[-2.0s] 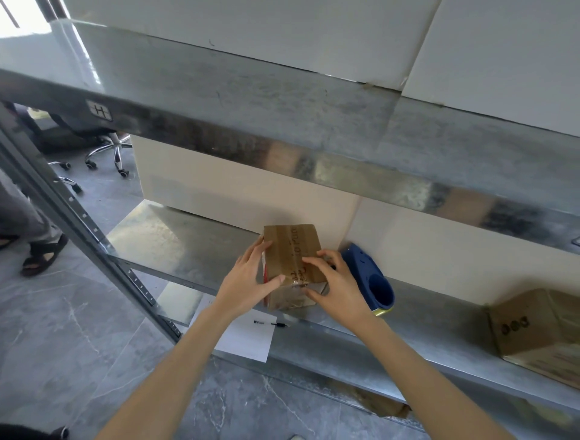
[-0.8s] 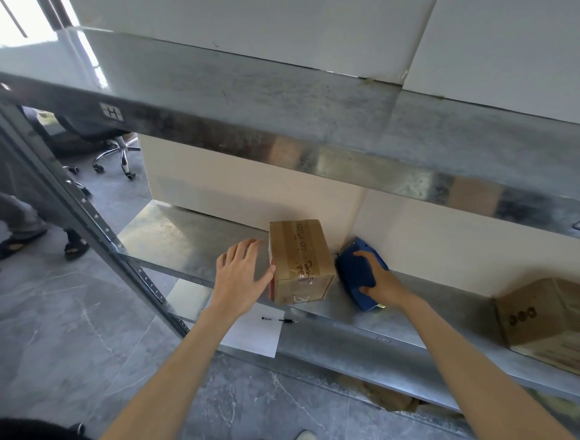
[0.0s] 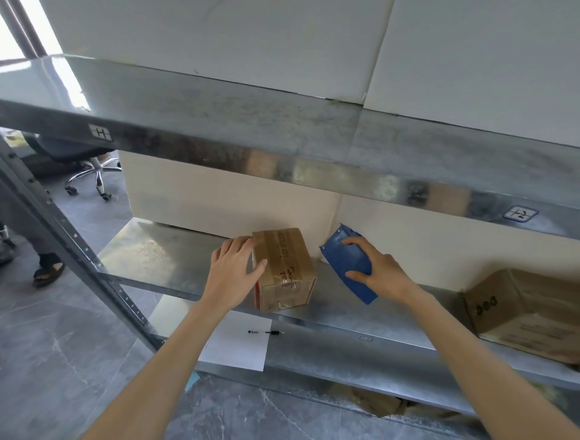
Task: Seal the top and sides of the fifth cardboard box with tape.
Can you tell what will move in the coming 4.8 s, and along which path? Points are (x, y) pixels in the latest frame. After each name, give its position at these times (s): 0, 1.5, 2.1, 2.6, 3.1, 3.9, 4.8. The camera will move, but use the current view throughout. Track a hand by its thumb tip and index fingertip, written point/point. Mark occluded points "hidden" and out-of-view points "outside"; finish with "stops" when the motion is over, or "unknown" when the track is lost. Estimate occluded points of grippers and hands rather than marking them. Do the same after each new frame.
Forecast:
blue tape dispenser: (350, 263) (319, 281) (332, 296) (331, 301) (328, 300) (322, 301) (322, 292)
left hand: (264, 258)/(259, 241) (269, 266)/(279, 264) (245, 288)/(247, 287) (249, 286)/(262, 269) (258, 286)/(262, 276) (267, 299)/(263, 273) (264, 290)/(266, 266)
right hand: (344, 271)/(343, 244) (319, 293)/(300, 272) (333, 311)/(313, 290) (328, 312)/(310, 292) (325, 311)/(308, 290) (317, 312)/(304, 286) (320, 302)/(300, 280)

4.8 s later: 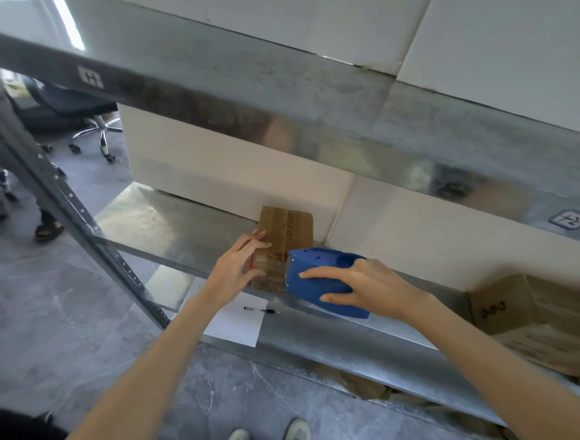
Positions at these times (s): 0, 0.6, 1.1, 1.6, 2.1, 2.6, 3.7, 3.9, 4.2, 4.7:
blue tape dispenser: (326, 281) (370, 279) (376, 285) (358, 275) (355, 271) (347, 266) (344, 273) (356, 265) stops
left hand: (264, 272)/(268, 247) (269, 270)/(272, 244) (267, 270)/(271, 245) (267, 271)/(271, 245) (272, 271)/(274, 244) (273, 272)/(274, 244) (276, 273)/(274, 244) (279, 274)/(275, 245) (276, 269)/(275, 245) (275, 268)/(274, 244)
right hand: (322, 290)/(303, 265) (365, 289)/(347, 269) (372, 294)/(353, 272) (351, 282)/(334, 262) (332, 275)/(323, 252) (333, 270)/(333, 246) (331, 272)/(337, 231) (303, 275)/(305, 234) (302, 269)/(300, 243) (294, 269)/(301, 246)

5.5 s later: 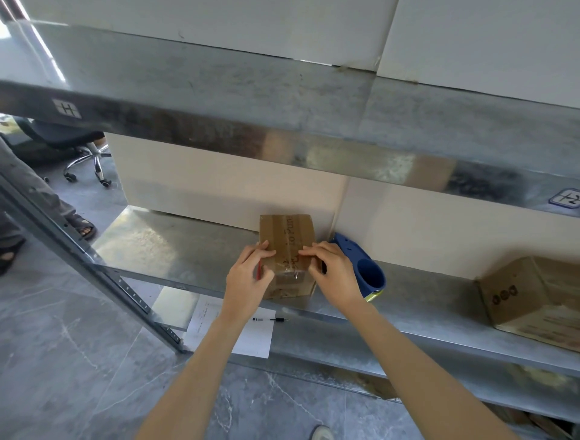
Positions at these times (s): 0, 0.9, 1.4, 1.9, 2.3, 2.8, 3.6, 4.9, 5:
small brown cardboard box with pink label: (287, 255) (289, 255) (289, 255) (289, 255) (289, 255) (289, 255) (289, 254) (267, 252) (267, 252)
left hand: (265, 269)/(275, 256) (254, 268)/(271, 249) (264, 266)/(270, 252) (277, 278)/(272, 250) (271, 288)/(271, 249) (273, 279)/(270, 251) (274, 278)/(269, 250) (289, 284)/(262, 261) (273, 281)/(250, 250)
right hand: (314, 262)/(302, 253) (326, 267)/(304, 243) (316, 259)/(305, 245) (311, 275)/(303, 250) (316, 282)/(302, 250) (310, 277)/(303, 250) (312, 279)/(302, 248) (293, 258)/(288, 244) (291, 260)/(286, 245)

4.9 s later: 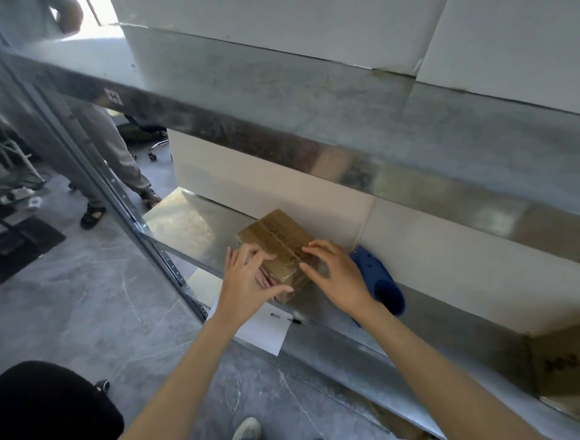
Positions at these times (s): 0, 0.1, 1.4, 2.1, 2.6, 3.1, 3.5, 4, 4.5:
small brown cardboard box with pink label: (279, 251) (279, 251) (281, 253) (272, 251) (274, 252) (300, 233) (422, 262) (518, 336) (507, 340)
left hand: (293, 288)/(274, 259) (278, 281)/(265, 246) (277, 246)/(273, 219) (263, 266)/(260, 220) (260, 268)/(254, 227) (281, 249)/(272, 198) (392, 274)/(392, 213) (464, 312)/(454, 266) (461, 320)/(450, 276)
right hand: (303, 263)/(303, 248) (301, 264)/(301, 248) (285, 248)/(303, 230) (273, 256)/(301, 229) (266, 273)/(305, 239) (299, 263)/(342, 225) (421, 293)/(483, 259) (527, 365)/outside (517, 369)/(552, 338)

